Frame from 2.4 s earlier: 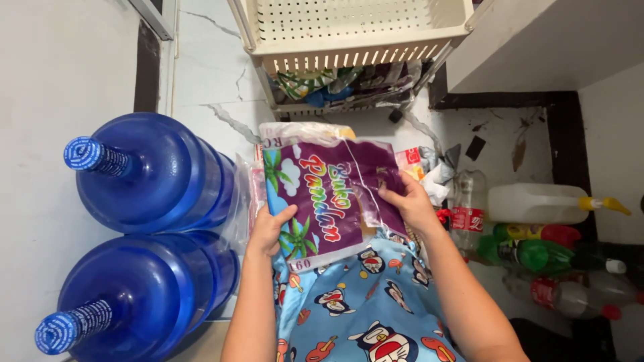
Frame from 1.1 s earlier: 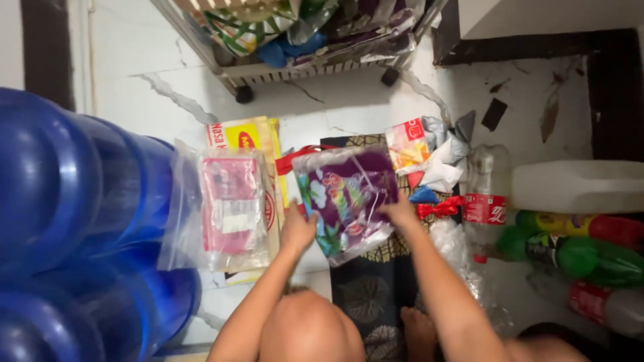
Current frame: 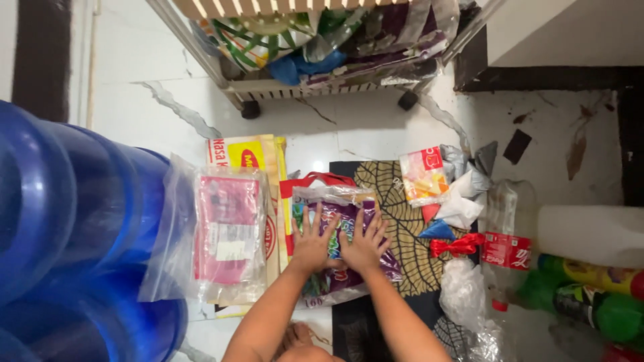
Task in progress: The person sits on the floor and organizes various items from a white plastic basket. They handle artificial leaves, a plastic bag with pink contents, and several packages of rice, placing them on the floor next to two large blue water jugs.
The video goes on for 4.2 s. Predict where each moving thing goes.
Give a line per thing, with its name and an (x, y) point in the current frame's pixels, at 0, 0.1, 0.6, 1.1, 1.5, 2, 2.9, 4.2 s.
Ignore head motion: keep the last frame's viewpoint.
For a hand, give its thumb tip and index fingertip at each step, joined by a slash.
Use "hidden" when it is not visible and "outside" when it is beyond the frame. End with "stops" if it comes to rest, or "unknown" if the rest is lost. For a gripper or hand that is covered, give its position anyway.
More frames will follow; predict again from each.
purple Buko Pandan rice bag: (340, 239) (341, 240) (350, 240) (349, 236) (382, 202) stops
green Buco Pandan rice bag: (257, 38) (257, 38) (262, 34) (299, 55) (341, 148) (347, 198) (445, 136) (344, 246)
left hand: (345, 268)/(338, 213) (345, 270)/(339, 213) (346, 268)/(340, 210) (346, 261)/(340, 206) (311, 234)/(315, 192) (307, 255)/(304, 226) (337, 151)/(324, 117) (297, 234)/(301, 193)
right hand: (340, 233)/(363, 207) (341, 235)/(366, 205) (295, 61)/(283, 19) (363, 91)/(347, 76) (386, 226)/(379, 216) (373, 246)/(357, 228) (501, 213)/(516, 188) (398, 244)/(395, 206)

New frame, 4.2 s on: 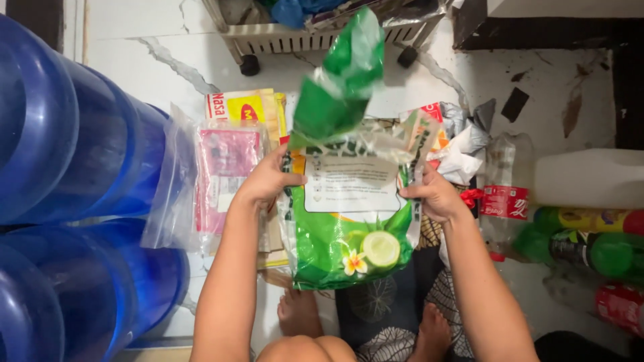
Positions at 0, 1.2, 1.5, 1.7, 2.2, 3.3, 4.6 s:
green Buco Pandan rice bag: (350, 196) (331, 153) (347, 202) (343, 203) (348, 199) (361, 197) (351, 228)
green Buco Pandan rice bag: outside outside outside outside outside outside (322, 74)
left hand: (305, 182)/(308, 144) (307, 236)/(315, 210) (328, 261)/(332, 234) (339, 263)/(331, 231) (351, 220)/(327, 173) (357, 220)/(335, 179) (324, 146)/(316, 130)
right hand: (402, 193)/(399, 158) (378, 197)/(377, 177) (376, 223)/(387, 212) (372, 224)/(382, 216) (384, 219)/(411, 208) outside (371, 170)/(375, 174)

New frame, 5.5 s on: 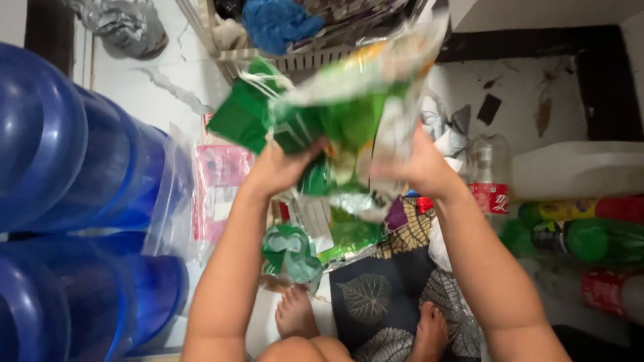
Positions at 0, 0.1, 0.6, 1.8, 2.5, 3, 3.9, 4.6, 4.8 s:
green Buco Pandan rice bag: (332, 231) (332, 231) (320, 210) (328, 189) (310, 178) (307, 153) (307, 153) hidden hidden
green Buco Pandan rice bag: (347, 121) (344, 114) (436, 84) (382, 139) (358, 193) (352, 198) (335, 195) (331, 189) (329, 186)
left hand: (321, 144)/(319, 129) (317, 140)/(315, 123) (260, 212)/(278, 208) (365, 226)/(368, 201) (335, 215)/(340, 205) (331, 211)/(333, 206) (319, 234)/(305, 202) (346, 225)/(337, 179) (344, 232)/(337, 182)
right hand: (378, 176)/(375, 110) (377, 154)/(379, 103) (443, 117)/(452, 91) (394, 195)/(397, 144) (319, 211)/(351, 180) (373, 203)/(380, 191) (343, 211)/(357, 188) (342, 215)/(348, 188) (339, 210)/(345, 184)

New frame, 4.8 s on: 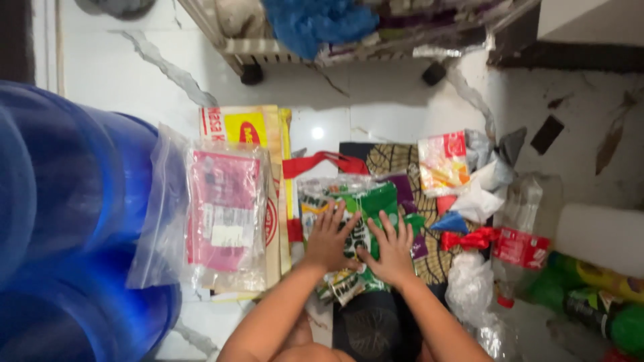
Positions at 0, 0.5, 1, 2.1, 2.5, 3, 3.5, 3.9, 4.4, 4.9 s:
green Buco Pandan rice bag: (354, 231) (363, 240) (365, 231) (373, 226) (365, 237) (363, 259) (400, 228) (383, 246) (374, 248) (373, 248)
crumpled blue plastic bag: (317, 24) (299, 5) (293, 8) (154, 69) (159, 75) (188, 93) (333, 242) outside hidden hidden
crumpled gray plastic bag: (116, 7) (116, 7) (116, 7) (116, 7) (110, 25) (130, 32) (289, 170) (536, 334) outside outside
purple floral jasmine rice bag: (428, 22) (428, 22) (428, 22) (428, 22) (428, 22) (428, 22) (428, 22) (428, 22) (428, 22) outside
left hand: (360, 270)/(359, 212) (361, 269)/(359, 209) (366, 265)/(364, 206) (384, 269)/(379, 210) (386, 256)/(386, 227) (360, 274)/(359, 236) (393, 279)/(401, 229) (379, 278)/(378, 212) (368, 278)/(367, 212) (370, 280)/(370, 213)
right hand: (358, 247)/(368, 217) (299, 51)/outside (255, 29)/outside (140, 69)/(109, 37) (153, 70)/(111, 12) (170, 70)/(174, 57) (327, 228)/(334, 210) outside/(552, 351) (528, 223)/(545, 204) (484, 58)/(480, 30)

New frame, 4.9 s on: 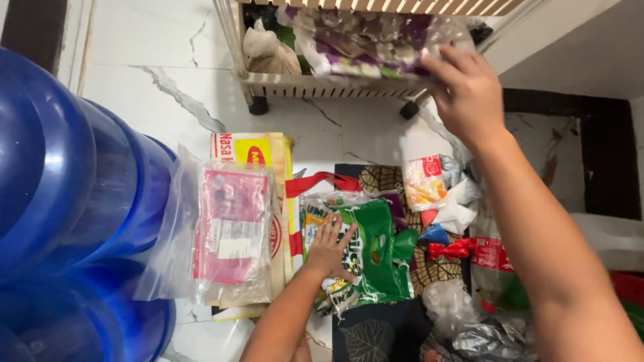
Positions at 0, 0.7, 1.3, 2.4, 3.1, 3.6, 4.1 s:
green Buco Pandan rice bag: (357, 251) (352, 290) (352, 290) (352, 290) (352, 290) (356, 247) (331, 272)
purple floral jasmine rice bag: (377, 45) (369, 198) (370, 215) (374, 228) (382, 236) (466, 185) (377, 239)
left hand: (355, 284)/(353, 223) (354, 270)/(354, 240) (341, 234)/(341, 223) (343, 233)/(340, 229) (337, 222)/(341, 217) (367, 272)/(356, 222) (342, 241)/(341, 220)
right hand: (433, 88)/(428, 69) (368, 259)/(391, 218) (386, 268)/(384, 263) (394, 222)/(412, 180) (419, 219)/(416, 212) (454, 248)/(468, 203) (332, 240)/(351, 218)

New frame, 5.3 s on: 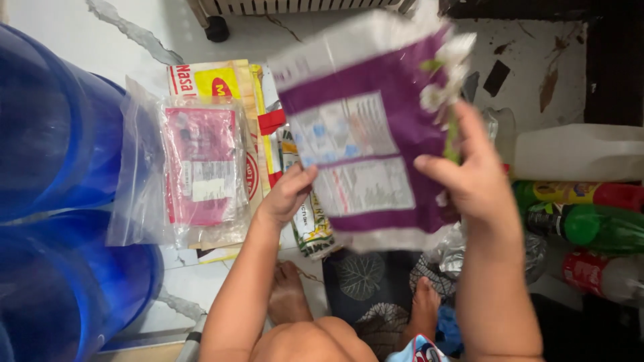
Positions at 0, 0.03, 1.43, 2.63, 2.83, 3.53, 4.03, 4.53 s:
purple floral jasmine rice bag: (372, 136) (370, 131) (192, 166) (210, 197) (212, 201) (204, 209) stops
green and red Villasis rice bag: outside outside outside outside outside (318, 110) (353, 178) (330, 178)
left hand: (311, 167)/(329, 154) (307, 165)/(330, 153) (177, 198)/(161, 169) (178, 203)/(128, 190) (176, 204)/(126, 191) (282, 155)/(277, 135) (268, 160)/(302, 150) (290, 189)/(284, 180)
right hand: (419, 163)/(429, 102) (426, 160)/(438, 95) (364, 120)/(364, 106) outside outside (381, 150)/(374, 132) (365, 234)/(362, 214) (347, 261)/(336, 240)

